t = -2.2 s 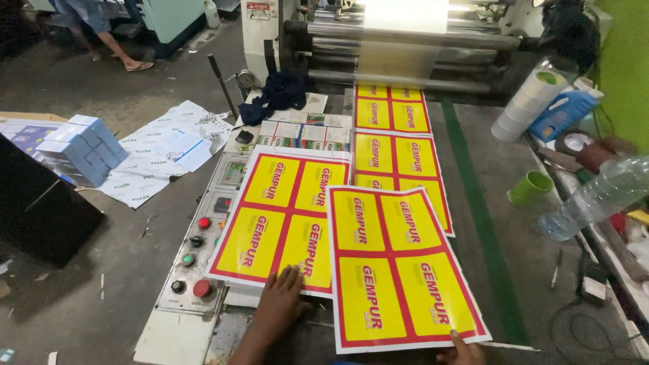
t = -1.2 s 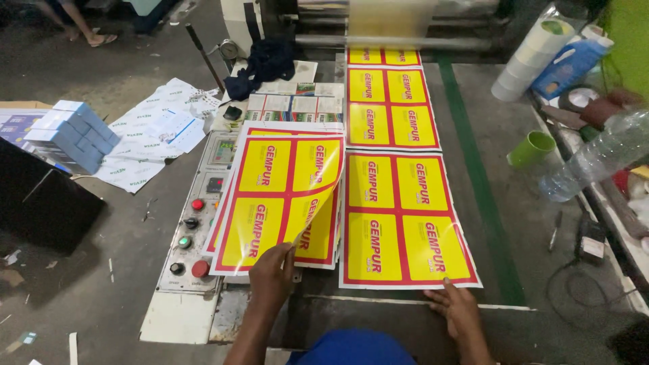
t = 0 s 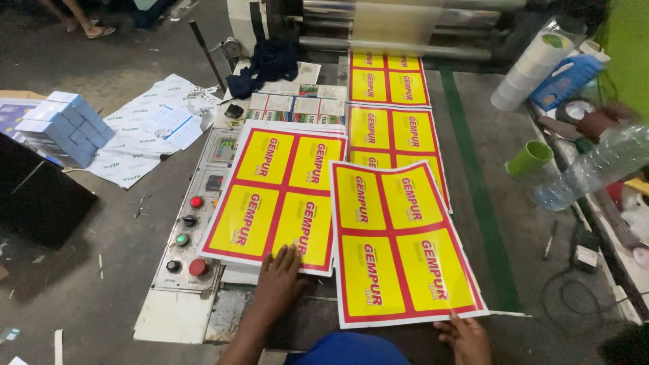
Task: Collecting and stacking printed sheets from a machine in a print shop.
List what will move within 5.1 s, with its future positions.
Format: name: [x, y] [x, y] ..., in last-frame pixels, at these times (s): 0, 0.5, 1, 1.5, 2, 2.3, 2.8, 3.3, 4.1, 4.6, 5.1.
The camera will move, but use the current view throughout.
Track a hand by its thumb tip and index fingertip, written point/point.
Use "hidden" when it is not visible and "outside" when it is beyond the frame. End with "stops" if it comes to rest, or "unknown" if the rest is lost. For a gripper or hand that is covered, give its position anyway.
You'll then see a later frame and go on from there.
yellow and red GEMPUR sheet: [392, 233] [407, 244] [399, 220] [384, 76] stops
yellow and red GEMPUR sheet: [283, 189] [287, 193] [284, 201] [303, 213] [350, 228] [392, 234] [403, 249] [395, 221] [371, 173] stops
yellow and red GEMPUR sheet: hidden hidden hidden [225, 216] [225, 216] [225, 216] [288, 200] [277, 212] [336, 232] [408, 243] [400, 248]
yellow and red GEMPUR sheet: hidden hidden hidden hidden hidden hidden hidden hidden [251, 197] [251, 197] [281, 207]
left hand: [308, 283]/[297, 250] [290, 247]/[283, 248] [273, 246]/[271, 242] [351, 282]/[353, 272] [327, 282]/[324, 270] [297, 286]/[291, 258] [277, 245]/[274, 240] [281, 258]/[278, 254] [335, 284]/[334, 274] [298, 274]/[293, 257] [282, 248]/[275, 250]
right hand: [453, 312]/[449, 310] [464, 330]/[461, 328] [448, 291]/[445, 294] [389, 294]/[382, 286] [419, 294]/[417, 290] [457, 312]/[453, 310] [464, 332]/[462, 327] [455, 289]/[449, 290] [412, 296]/[406, 294] [474, 325]/[470, 324] [455, 331]/[454, 329]

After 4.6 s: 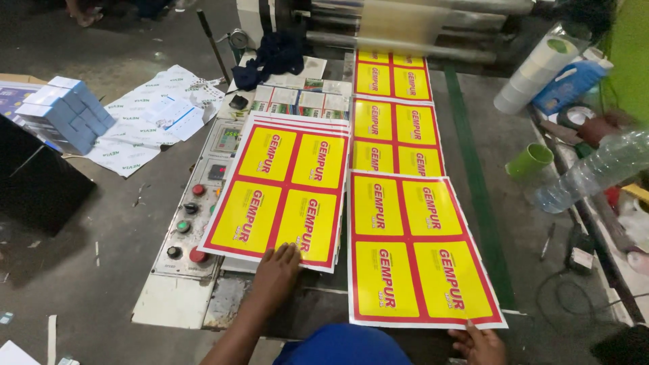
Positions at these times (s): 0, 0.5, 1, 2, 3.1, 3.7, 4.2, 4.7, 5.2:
yellow and red GEMPUR sheet: [411, 239] [403, 245] [393, 86] stops
yellow and red GEMPUR sheet: [285, 186] [296, 195] [289, 210] [371, 222] [416, 213] [395, 56] stops
yellow and red GEMPUR sheet: hidden hidden hidden [288, 192] [317, 201] [289, 197] [318, 203] [396, 224] [413, 219]
yellow and red GEMPUR sheet: hidden hidden hidden hidden hidden [258, 170] [258, 170] [258, 170] [300, 181]
left hand: [300, 268]/[296, 251] [287, 240]/[279, 243] [261, 234]/[256, 230] [332, 283]/[329, 264] [300, 254]/[296, 247] [328, 271]/[328, 261] [314, 256]/[318, 247] [308, 269]/[304, 244] [293, 236]/[280, 242]
right hand: [472, 322]/[469, 321] [453, 327]/[452, 327] [450, 292]/[447, 289] [433, 299]/[432, 293] [439, 282]/[436, 279] [354, 284]/[350, 276] [400, 286]/[397, 282] [454, 318]/[451, 305] [448, 316]/[446, 314]

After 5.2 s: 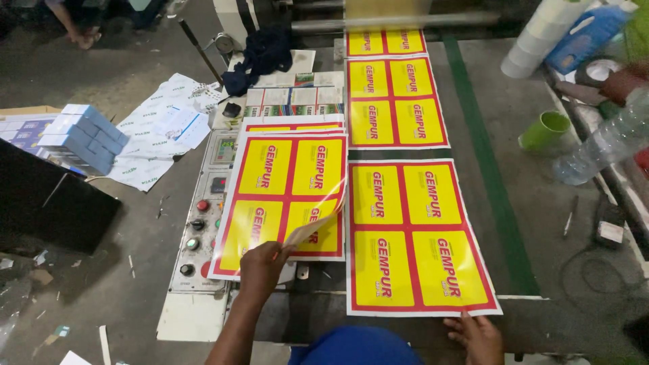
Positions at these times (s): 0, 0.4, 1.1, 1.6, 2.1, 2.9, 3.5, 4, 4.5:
yellow and red GEMPUR sheet: [409, 228] [403, 193] [367, 52] stops
yellow and red GEMPUR sheet: [287, 199] [284, 201] [293, 227] [362, 222] [402, 245] [341, 67] stops
yellow and red GEMPUR sheet: hidden hidden [230, 210] [230, 210] [280, 192] [282, 203] [329, 225] [402, 232] [399, 226]
yellow and red GEMPUR sheet: hidden hidden hidden hidden hidden hidden [210, 211] [210, 211] [234, 210]
left hand: [293, 249]/[282, 255] [270, 239]/[266, 240] [368, 290]/[368, 276] [327, 283]/[318, 255] [281, 247]/[279, 240] [306, 264]/[303, 254] [354, 283]/[350, 267] [307, 273]/[302, 251] [287, 242]/[284, 237]
right hand: [466, 311]/[464, 308] [449, 255]/[444, 254] [378, 277]/[371, 272] [453, 290]/[451, 286] [483, 322]/[482, 319] [440, 276]/[437, 271] [409, 285]/[405, 282] [472, 311]/[472, 305] [465, 299]/[464, 297]

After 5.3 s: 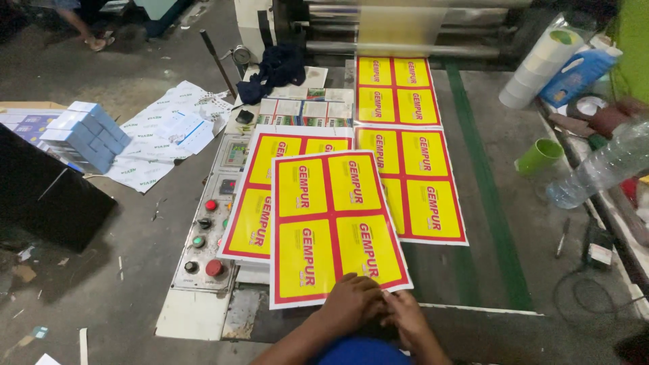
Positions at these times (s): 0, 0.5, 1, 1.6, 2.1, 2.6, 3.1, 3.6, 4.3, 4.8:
yellow and red GEMPUR sheet: [333, 216] [345, 192] [382, 210] [404, 209] [412, 184] [425, 47] stops
yellow and red GEMPUR sheet: [260, 190] [260, 190] [260, 190] [260, 190] [260, 190] [260, 190] [260, 190] [317, 202] [375, 189] [431, 167]
yellow and red GEMPUR sheet: hidden hidden hidden hidden hidden hidden hidden hidden [291, 198] [310, 192]
left hand: [381, 307]/[379, 294] outside/[330, 359] unknown
right hand: [385, 292]/[376, 291] [391, 267]/[386, 268] [443, 294]/[440, 291] [455, 304]/[456, 302] [445, 262]/[445, 259] [432, 257]/[432, 253] [415, 286]/[412, 282] [385, 283]/[378, 276] [414, 264]/[409, 261] [470, 234]/[467, 233]

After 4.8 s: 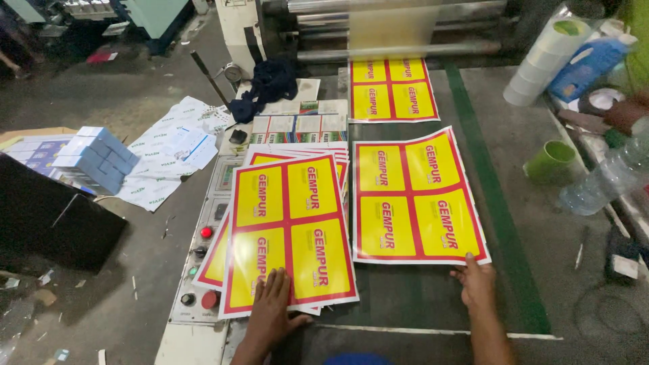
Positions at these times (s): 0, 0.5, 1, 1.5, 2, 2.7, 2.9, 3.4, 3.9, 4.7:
yellow and red GEMPUR sheet: [412, 195] [402, 148] [382, 111] [382, 111] [382, 111] [382, 111] [382, 111] [382, 111] hidden hidden
yellow and red GEMPUR sheet: [287, 223] [284, 228] [321, 213] [397, 226] [392, 199] [342, 178] stops
yellow and red GEMPUR sheet: hidden hidden [254, 220] [254, 220] [242, 245] [264, 269] [295, 264] [396, 252] [393, 232] [332, 135]
yellow and red GEMPUR sheet: hidden hidden hidden hidden hidden [231, 222] [231, 222] [231, 222] [264, 235] [278, 262]
left hand: [308, 318]/[287, 273] [291, 309]/[289, 295] [342, 286]/[345, 274] [319, 302]/[307, 272] [286, 310]/[287, 294] [349, 315]/[348, 297] [358, 329]/[356, 304] [297, 313]/[294, 292] [289, 301]/[288, 289] [339, 318]/[339, 306]
right hand: [470, 255]/[467, 252] [443, 190]/[441, 187] [376, 279]/[373, 272] [452, 287]/[449, 287] [430, 246]/[431, 242] [361, 307]/[353, 300] [388, 297]/[385, 292] [466, 315]/[467, 313] [455, 282]/[453, 281] [371, 313]/[364, 303]

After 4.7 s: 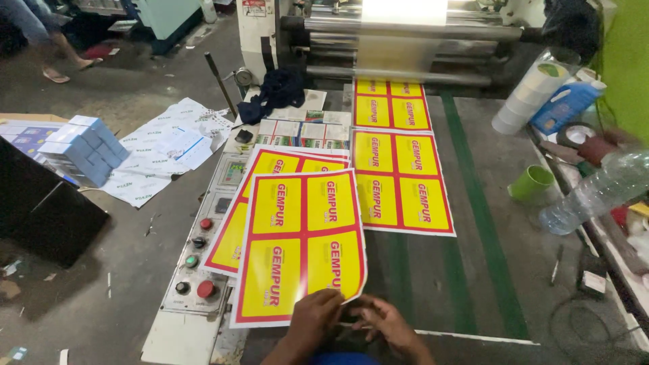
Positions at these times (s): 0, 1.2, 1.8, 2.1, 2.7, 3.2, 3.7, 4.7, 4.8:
yellow and red GEMPUR sheet: [304, 234] [397, 227] [376, 106] stops
yellow and red GEMPUR sheet: [239, 208] [282, 213] [284, 220] [304, 228] [381, 239] [400, 239] [384, 158] stops
yellow and red GEMPUR sheet: hidden hidden hidden [240, 209] [240, 209] [285, 217] [286, 218] [370, 241] [388, 246]
left hand: [340, 307]/[341, 296] [284, 302]/[285, 288] [283, 298]/[284, 285] [342, 306]/[342, 292] [315, 286]/[306, 264] [293, 298]/[296, 285] [268, 267]/[265, 261] [312, 301]/[301, 277] [309, 311]/[295, 273]
right hand: [367, 308]/[360, 299] [458, 306]/[454, 303] [430, 300]/[427, 295] [371, 312]/[363, 303] [439, 319]/[434, 316] [450, 324]/[447, 323] [448, 294]/[444, 295] [441, 314]/[436, 311] [456, 322]/[453, 319]

